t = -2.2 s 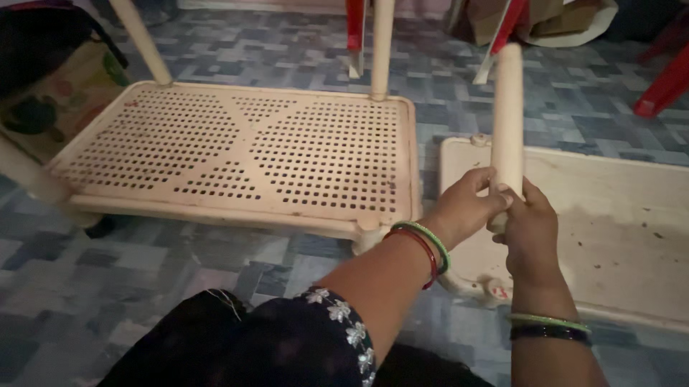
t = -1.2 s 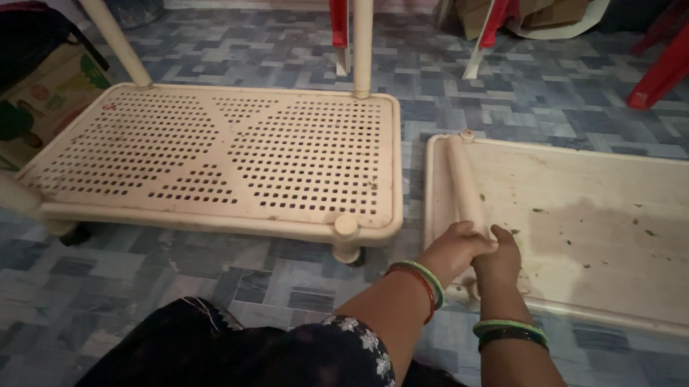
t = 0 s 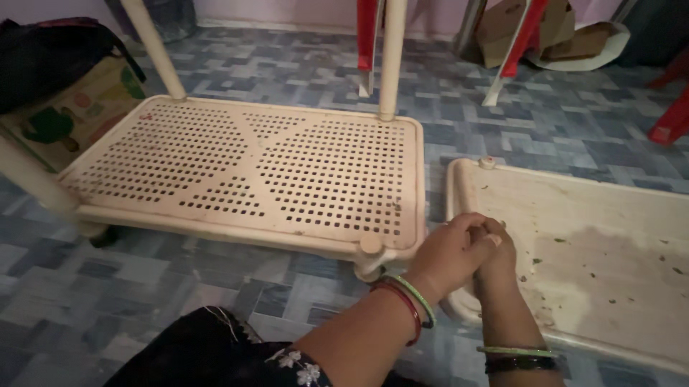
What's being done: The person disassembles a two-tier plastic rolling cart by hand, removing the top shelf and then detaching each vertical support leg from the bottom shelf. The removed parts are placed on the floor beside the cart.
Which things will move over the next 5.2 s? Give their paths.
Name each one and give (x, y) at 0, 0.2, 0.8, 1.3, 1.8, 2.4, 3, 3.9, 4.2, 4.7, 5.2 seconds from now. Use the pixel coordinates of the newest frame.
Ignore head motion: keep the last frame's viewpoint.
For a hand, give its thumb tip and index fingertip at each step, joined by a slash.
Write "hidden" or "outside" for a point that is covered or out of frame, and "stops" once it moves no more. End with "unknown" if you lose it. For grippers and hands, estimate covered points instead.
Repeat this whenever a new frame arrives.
beige perforated cart shelf: (250, 167) (250, 167) (241, 165) (244, 164) (241, 168) (252, 166) (254, 160) (249, 153) (261, 150) (267, 152) (260, 154)
beige plastic leg tube: (393, 45) (393, 45) (380, 47) (375, 57) (368, 64) (381, 72) (401, 75) (397, 78) (410, 76) (421, 87) (415, 91)
beige plastic leg tube: (149, 38) (149, 38) (147, 46) (150, 58) (146, 66) (177, 72) (207, 68) (202, 69) (218, 63) (245, 65) (254, 65)
left hand: (495, 242)/(480, 221) (443, 221)/(443, 208) (384, 243)/(384, 238) (376, 236)/(371, 229) (330, 227)/(293, 202) (322, 234)/(286, 199) (297, 240)/(272, 200) (338, 274)/(320, 223) (326, 274)/(318, 223) (293, 277)/(303, 226) (252, 273)/(272, 225)
right hand: (476, 226)/(467, 224) (439, 220)/(433, 211) (411, 240)/(415, 221) (409, 238)/(413, 241) (416, 208)/(425, 204) (408, 221)/(416, 217) (390, 243)/(390, 244) (418, 208)/(416, 211) (415, 214)/(411, 215) (398, 231)/(394, 229) (379, 233)/(378, 238)

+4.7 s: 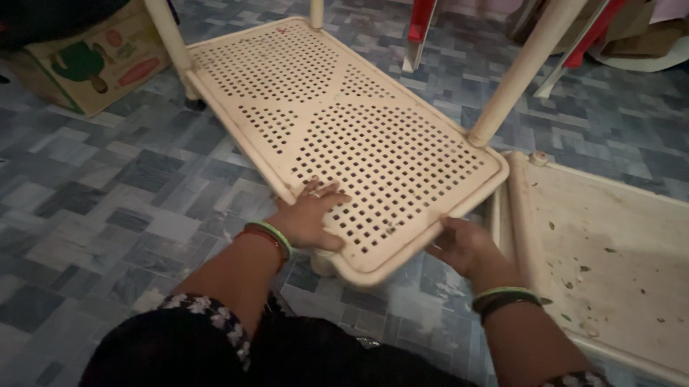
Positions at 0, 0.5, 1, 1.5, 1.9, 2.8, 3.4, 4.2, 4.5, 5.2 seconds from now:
beige perforated cart shelf: (321, 116) (311, 117) (307, 117) (306, 120) (311, 122) (338, 127) (331, 124) (317, 132) (316, 144) (312, 145)
beige plastic leg tube: (530, 59) (519, 63) (512, 64) (512, 72) (515, 79) (560, 112) (564, 113) (551, 139) (550, 170) (557, 168)
beige plastic leg tube: (317, 13) (330, 16) hidden hidden hidden outside outside stops
left hand: (336, 252)/(346, 200) (295, 243)/(314, 195) (374, 239)/(348, 182) (387, 272)/(401, 206) (365, 279)/(398, 219) (308, 271)/(347, 211) (409, 269)/(401, 217) (378, 280)/(371, 225) (384, 290)/(369, 230) (410, 306)/(399, 241)
right hand: (443, 216)/(436, 214) (423, 216)/(417, 222) (456, 190)/(468, 186) (460, 192)/(481, 169) (458, 207)/(470, 200) (423, 250)/(424, 247) (472, 184)/(490, 166) (456, 211)/(478, 188) (444, 236)/(473, 206) (454, 210)/(484, 194)

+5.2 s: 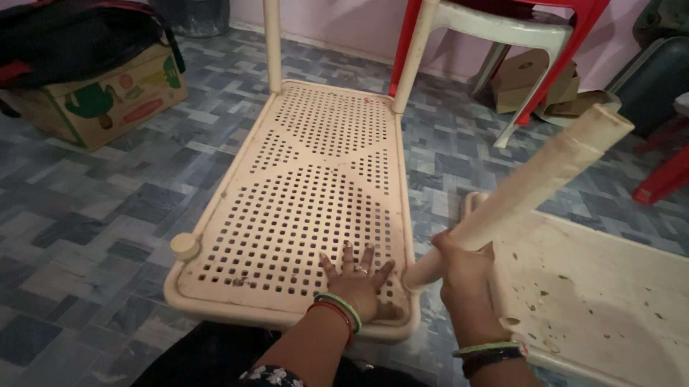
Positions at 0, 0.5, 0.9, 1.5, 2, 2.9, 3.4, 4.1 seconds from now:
beige plastic leg tube: (511, 202) (380, 221) (469, 193) (522, 201) (554, 214) (610, 258) (611, 261) (660, 259)
right hand: (437, 234)/(459, 222) (377, 280)/(370, 252) (411, 250)/(418, 232) (444, 233)/(454, 222) (461, 232)/(473, 228) (517, 251)/(512, 242) (538, 256)/(526, 252) (570, 270)/(557, 264)

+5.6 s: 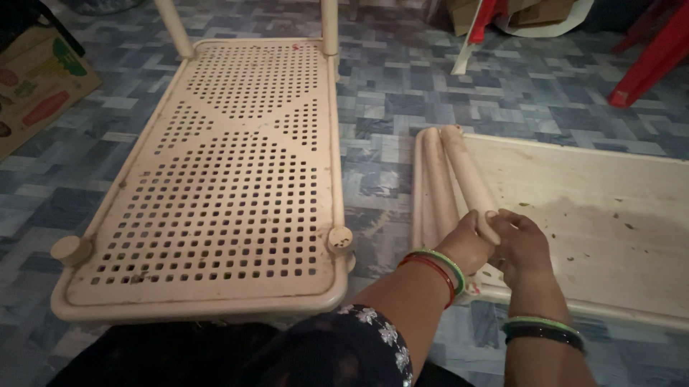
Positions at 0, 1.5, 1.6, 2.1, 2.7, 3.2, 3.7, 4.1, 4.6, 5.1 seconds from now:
beige perforated cart shelf: (239, 145) (239, 145) (239, 145) (239, 145) (239, 145) (239, 145) (231, 144) (227, 149) (229, 154) (232, 155)
beige plastic leg tube: (472, 183) (456, 203) stops
beige plastic leg tube: (329, 24) (329, 24) (329, 24) (329, 24) (329, 24) (329, 24) outside outside outside outside
left hand: (495, 242)/(489, 226) (454, 258)/(452, 233) (448, 243)/(449, 217) (407, 232)/(422, 209) (378, 199)/(380, 172) (333, 184)/(315, 153) (307, 245)/(290, 197) (303, 252)/(287, 200) (291, 268)/(272, 206) (292, 277)/(277, 208)
right hand: (492, 213)/(497, 213) (495, 217)/(505, 216) (492, 213)/(504, 207) (450, 200)/(464, 183) (401, 181)/(408, 160) (350, 165)/(366, 140) (344, 221)/(360, 190) (349, 228)/(363, 199) (340, 244)/(344, 242) (345, 205)/(337, 213)

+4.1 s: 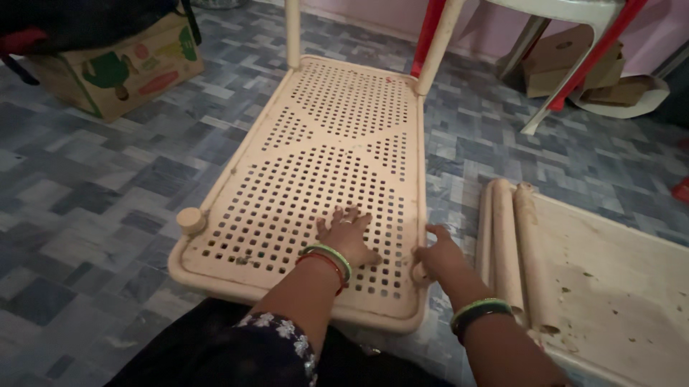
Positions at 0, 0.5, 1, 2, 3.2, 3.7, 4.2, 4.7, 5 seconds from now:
beige perforated cart shelf: (328, 159) (330, 164) (331, 165) (365, 156) (350, 147) (351, 143) (348, 145) (340, 157) (336, 155)
beige plastic leg tube: (442, 38) (452, 38) (449, 49) (546, 62) (532, 60) (552, 58) (588, 77) (578, 123) (570, 125)
left hand: (378, 265)/(366, 215) (368, 277)/(354, 217) (370, 285)/(359, 220) (357, 247)/(359, 212) (352, 235)/(360, 210) (326, 217)/(343, 193) (254, 227)/(300, 204) (239, 239)/(272, 224) (238, 248)/(267, 228)
right hand: (415, 252)/(429, 229) (407, 265)/(405, 264) (414, 231)/(402, 236) (418, 236)/(404, 226) (395, 194)/(376, 201) (388, 187)/(367, 195) (390, 194)/(366, 205) (406, 215)/(388, 228) (419, 217)/(409, 230)

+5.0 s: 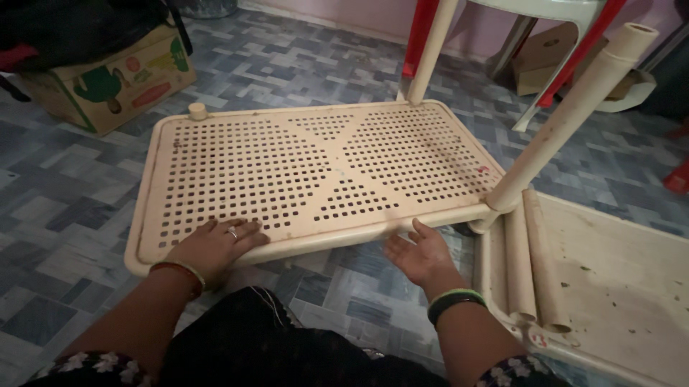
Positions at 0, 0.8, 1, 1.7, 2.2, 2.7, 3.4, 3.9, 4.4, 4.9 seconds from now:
beige perforated cart shelf: (325, 163) (341, 169) (343, 168) (326, 187) (321, 185) (316, 189) stops
beige plastic leg tube: (562, 124) (576, 119) (573, 120) (578, 169) (573, 165) (565, 166) (550, 173) (483, 201) (475, 204) (476, 201)
left hand: (233, 259)/(262, 239) (369, 256)/(381, 223) (367, 260)/(381, 225) (353, 245)/(356, 235) (380, 257)/(376, 234) (523, 182)/(492, 144) (567, 185)/(542, 147) (531, 184)/(522, 156) (525, 186)/(511, 163) (490, 188)/(487, 178)
right hand: (416, 221)/(407, 235) (455, 218)/(450, 226) (454, 217)/(448, 227) (424, 248)/(412, 253) (487, 235)/(504, 239) (527, 190)/(552, 178) (520, 198)/(532, 181) (453, 213)/(478, 189) (435, 213)/(458, 180) (441, 223)/(449, 192)

